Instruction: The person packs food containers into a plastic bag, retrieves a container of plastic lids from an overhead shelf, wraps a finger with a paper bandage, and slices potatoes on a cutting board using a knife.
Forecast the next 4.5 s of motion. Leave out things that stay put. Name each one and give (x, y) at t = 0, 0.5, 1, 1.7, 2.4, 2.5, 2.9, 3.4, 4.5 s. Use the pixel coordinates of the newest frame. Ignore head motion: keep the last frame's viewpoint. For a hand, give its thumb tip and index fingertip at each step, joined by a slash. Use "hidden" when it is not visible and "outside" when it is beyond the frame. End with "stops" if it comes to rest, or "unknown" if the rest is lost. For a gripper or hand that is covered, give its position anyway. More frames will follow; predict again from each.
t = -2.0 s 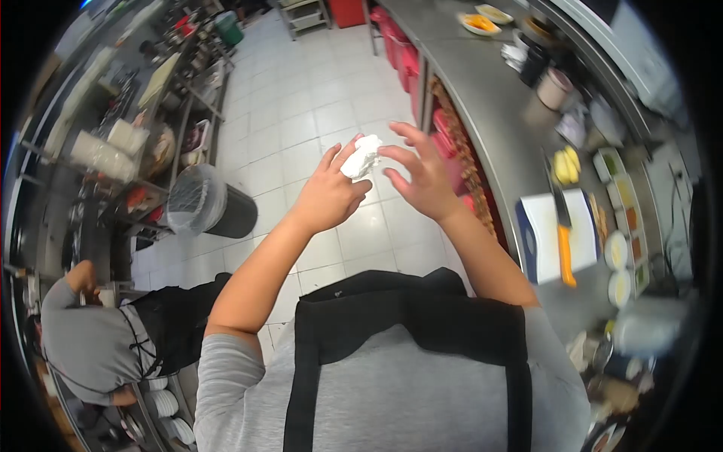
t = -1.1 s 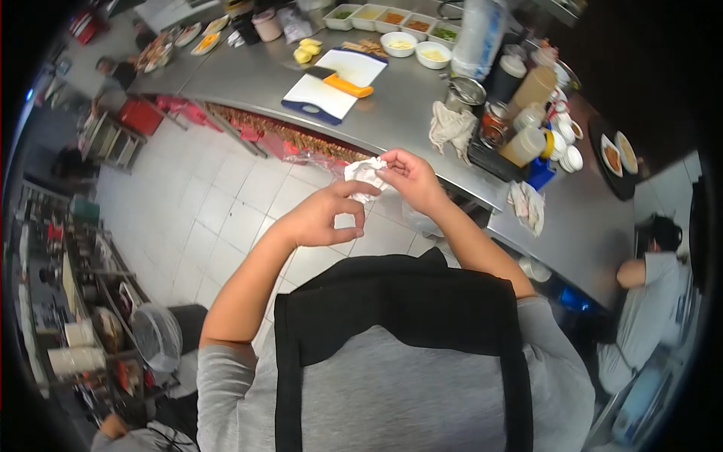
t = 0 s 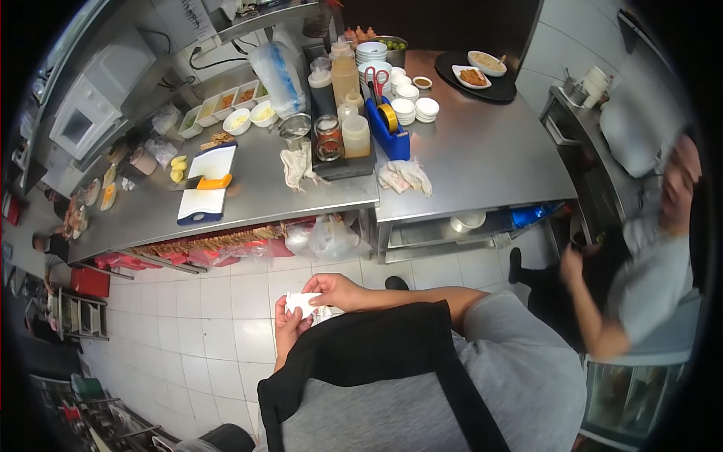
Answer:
white paper towel bandage: (305, 305) (335, 165) (337, 175) (336, 187) (324, 182) (329, 183) (319, 207) (312, 233) (314, 369)
left hand: (299, 306)/(290, 296) (347, 232)/(346, 222) (354, 217)/(354, 206) (369, 216)/(365, 192) (322, 189)/(317, 165) (321, 188)/(315, 170) (309, 211)/(306, 193) (312, 226)/(306, 213) (326, 358)/(309, 348)
right hand: (313, 301)/(304, 290) (349, 164)/(341, 159) (347, 180)/(343, 171) (345, 193)/(332, 179) (339, 182)/(332, 177) (337, 188)/(332, 179) (330, 197)/(323, 192) (328, 221)/(320, 217) (316, 361)/(309, 361)

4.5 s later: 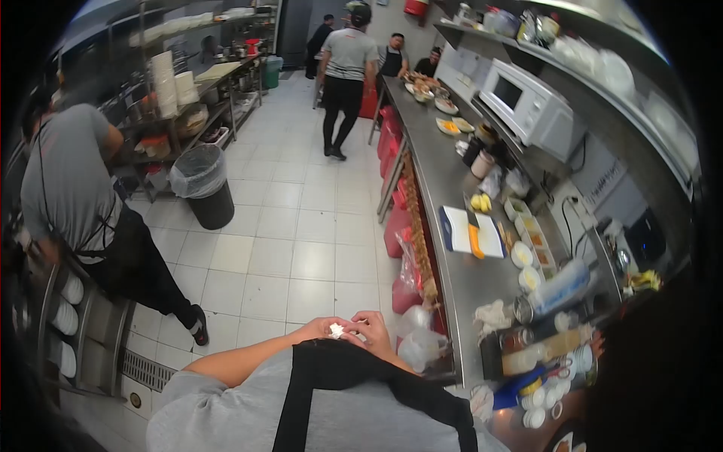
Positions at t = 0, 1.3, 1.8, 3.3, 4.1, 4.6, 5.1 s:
white paper towel bandage: (336, 330) (263, 311) (268, 309) (256, 302) (261, 304) (276, 312) (300, 330)
left hand: (344, 342)/(351, 328) (267, 302)/(280, 307) (269, 299)/(281, 304) (256, 300)/(271, 300) (262, 304)/(275, 303) (274, 311)/(289, 313) (300, 325)/(308, 330)
right hand: (346, 334)/(349, 328) (272, 316)/(270, 304) (271, 317)/(272, 308) (255, 305)/(259, 300) (266, 304)/(270, 294) (279, 318)/(275, 316) (409, 357)/(412, 354)

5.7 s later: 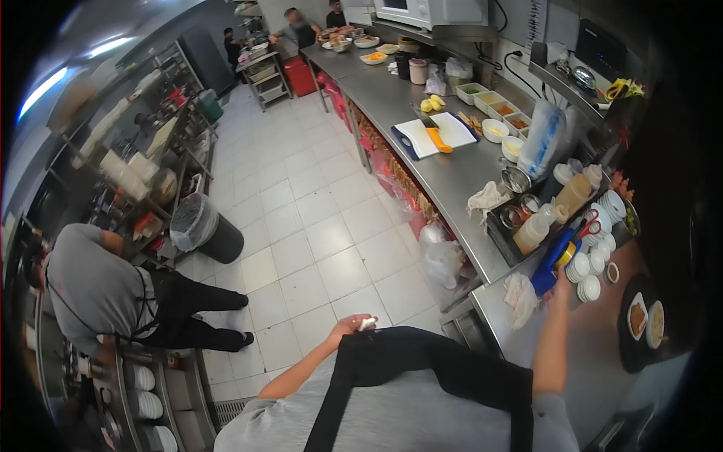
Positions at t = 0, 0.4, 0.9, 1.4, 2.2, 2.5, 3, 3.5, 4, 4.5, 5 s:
white paper towel bandage: (367, 323) (366, 315) (342, 303) (330, 304) (341, 288) (377, 275) (421, 242) (404, 238) (386, 248) (349, 281) (332, 289)
left hand: (361, 318)/(371, 316) (361, 308)/(369, 308) (336, 298)/(344, 297) (332, 306)/(340, 299) (343, 290)/(347, 284) (373, 275)/(382, 269) (413, 232)/(428, 229) (391, 239)/(406, 228) (372, 242)/(388, 237) (335, 274)/(348, 263) (323, 282)/(335, 274)
right hand: (562, 266)/(554, 272) (562, 266)/(557, 270) (555, 280)/(552, 280) (559, 277)/(555, 280) (543, 287)/(542, 292) (547, 297)/(546, 302) (432, 260)/(431, 264) (398, 245)/(397, 253) (378, 257)/(383, 255) (351, 293)/(351, 284) (332, 296)/(334, 287)

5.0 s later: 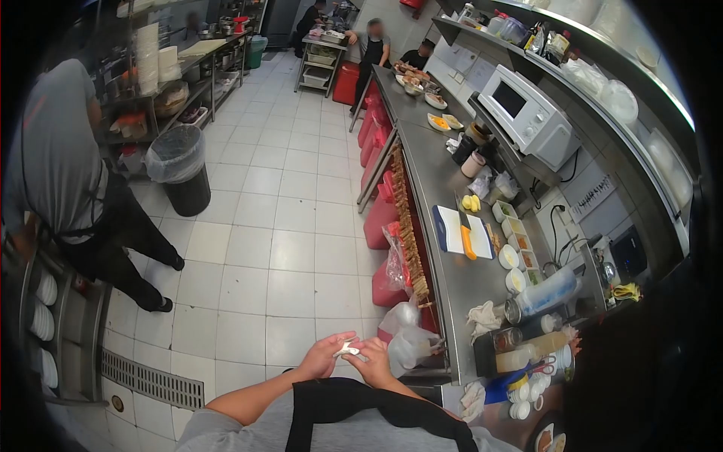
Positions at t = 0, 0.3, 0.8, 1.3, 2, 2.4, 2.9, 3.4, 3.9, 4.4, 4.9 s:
white paper towel bandage: (347, 350) (351, 352) (361, 389) (350, 336) (334, 251) (343, 198) (425, 139) hidden hidden hidden hidden
left hand: (342, 341)/(353, 335) (348, 342)/(358, 336) (360, 381)/(367, 365) (380, 365)/(376, 349) (334, 246)/(339, 234) (343, 191)/(346, 198) (425, 154)/(430, 149) (316, 202)/(313, 200) (266, 194)/(261, 195) (228, 178)/(224, 182) (226, 117)/(223, 121)
right hand: (345, 358)/(351, 350) (349, 360)/(356, 351) (384, 365)/(387, 360) (381, 400)/(383, 380) (325, 259)/(337, 227) (448, 224)/(458, 217) (463, 202)/(468, 196) (445, 178)/(446, 174) (343, 111)/(339, 105) (323, 150)/(325, 152) (288, 100)/(291, 103)

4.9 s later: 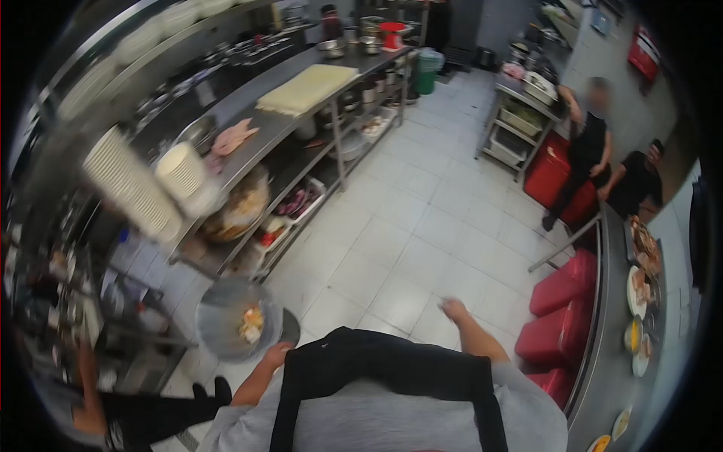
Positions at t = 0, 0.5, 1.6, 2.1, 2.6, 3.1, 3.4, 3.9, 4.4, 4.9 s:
white paper towel bandage: hidden hidden (405, 73) (398, 48) (367, 48) (356, 37) (374, 25) (449, 63) hidden hidden
steel mixing bowl: (371, 44) (371, 44) (371, 44) (371, 44) (371, 42) (373, 42) (390, 28) (468, 156) (409, 235) (445, 310)
left hand: (294, 350)/(292, 345) (306, 230)/(308, 227) (406, 79)/(412, 74) (397, 47)/(400, 48) (370, 48)/(367, 48) (361, 40)/(359, 38) (377, 29)/(378, 28) (447, 64)/(454, 67) (467, 138)/(471, 141) (527, 204)/(534, 213)
right hand: (437, 309)/(443, 307) (428, 253)/(434, 256) (421, 78)/(405, 79) (404, 47)/(395, 52) (374, 40)/(374, 41) (385, 36)/(385, 36) (404, 26)/(402, 26) (469, 154)/(470, 159) (416, 237)/(415, 239) (426, 287)/(424, 289)

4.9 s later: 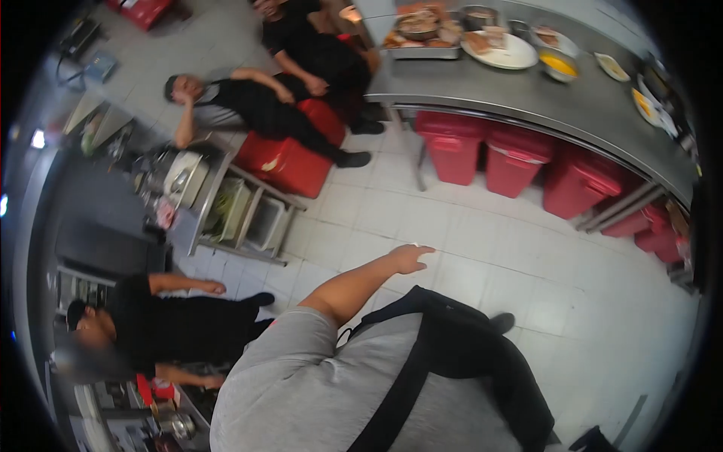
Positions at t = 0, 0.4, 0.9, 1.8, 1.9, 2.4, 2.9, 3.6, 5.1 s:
steel mixing bowl: (564, 366) (622, 314) (685, 288) hidden hidden hidden hidden hidden hidden
left hand: (423, 268)/(430, 251) (476, 285)/(477, 277) (652, 236)/(653, 235) unknown
right hand: (528, 378)/(526, 376) (626, 330)/(625, 326) (617, 391)/(614, 392) unknown

